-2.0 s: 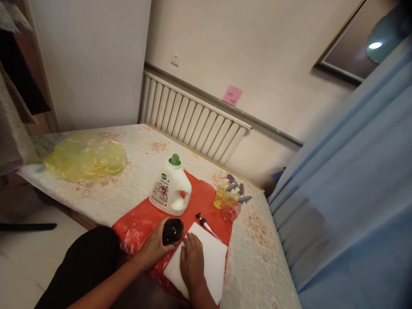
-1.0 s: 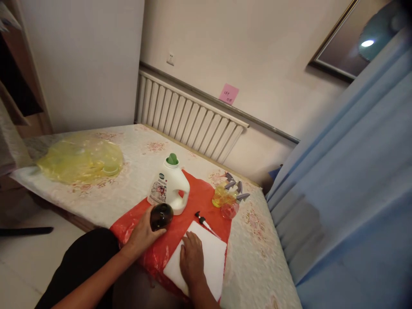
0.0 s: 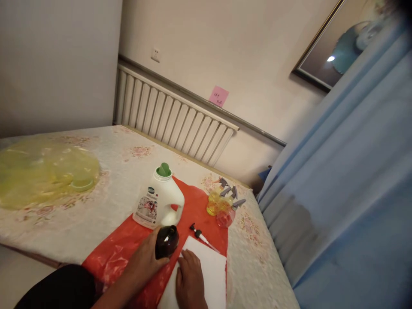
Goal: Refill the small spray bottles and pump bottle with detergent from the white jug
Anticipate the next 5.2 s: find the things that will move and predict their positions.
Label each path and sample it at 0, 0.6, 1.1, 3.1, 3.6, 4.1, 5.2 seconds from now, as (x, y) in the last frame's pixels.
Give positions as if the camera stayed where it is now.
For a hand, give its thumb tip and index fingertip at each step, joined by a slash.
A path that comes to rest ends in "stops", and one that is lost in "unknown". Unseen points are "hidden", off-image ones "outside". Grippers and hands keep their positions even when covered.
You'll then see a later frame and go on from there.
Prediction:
white detergent jug: (159, 200) (159, 200) (159, 200) (195, 178) (219, 244) (220, 256) (219, 254)
dark round pump bottle: (167, 242) (181, 239) (178, 243) hidden hidden (173, 235) (171, 233)
left hand: (164, 257)/(162, 227) (174, 252)/(181, 223) (171, 256)/(178, 227) unknown
right hand: (184, 270)/(177, 259) (183, 266)/(176, 250) (183, 267)/(177, 254) (202, 177)/(208, 178) (226, 223)/(235, 231) (226, 239)/(222, 235) (216, 233)/(215, 233)

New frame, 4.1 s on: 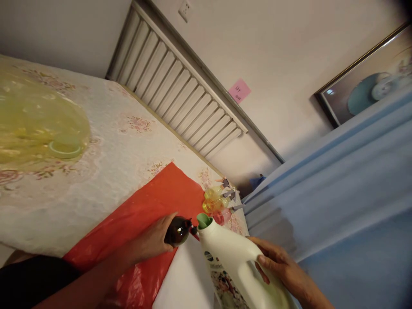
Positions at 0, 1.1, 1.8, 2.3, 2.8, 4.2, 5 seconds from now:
white detergent jug: (242, 270) (244, 269) (247, 269) (248, 268) stops
left hand: (174, 245)/(182, 214) (176, 243)/(183, 221) stops
right hand: (257, 255)/(241, 246) (247, 248)/(234, 242) (245, 245)/(233, 238) (245, 244)/(232, 236) stops

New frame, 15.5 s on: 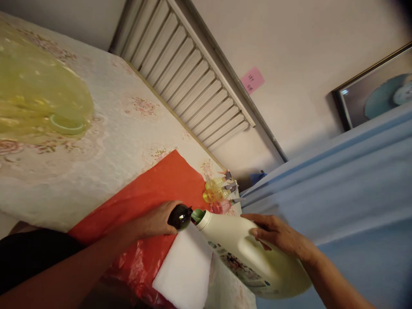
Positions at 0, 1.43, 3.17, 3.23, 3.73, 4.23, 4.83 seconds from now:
white detergent jug: (252, 254) (252, 254) (219, 191) (215, 184) (188, 171) stops
left hand: (177, 230)/(186, 211) (177, 230)/(188, 210) (173, 230)/(185, 205) (173, 231)/(185, 206) (172, 231)/(185, 206) (171, 231)/(181, 198) (179, 226)/(178, 199)
right hand: (249, 230)/(238, 221) (248, 229)/(238, 220) (235, 198)/(234, 193) (230, 193)/(229, 187) (197, 182)/(198, 178) (208, 209)/(209, 204) (201, 256)/(197, 252)

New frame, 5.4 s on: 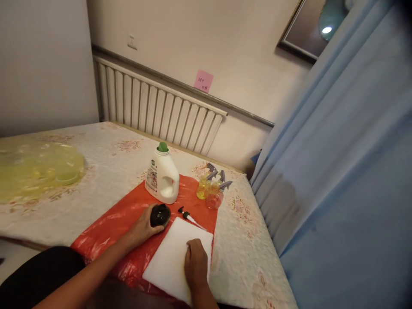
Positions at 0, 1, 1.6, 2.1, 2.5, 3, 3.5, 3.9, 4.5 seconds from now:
dark round pump bottle: (160, 216) (156, 221) (155, 227) stops
left hand: (163, 225)/(159, 204) (156, 230)/(150, 208) (97, 220)/(98, 221) (88, 230)/(89, 235) (84, 237)/(86, 237) (105, 245)/(104, 243) (71, 249)/(80, 242) (77, 253)/(71, 263) (102, 248)/(98, 249)

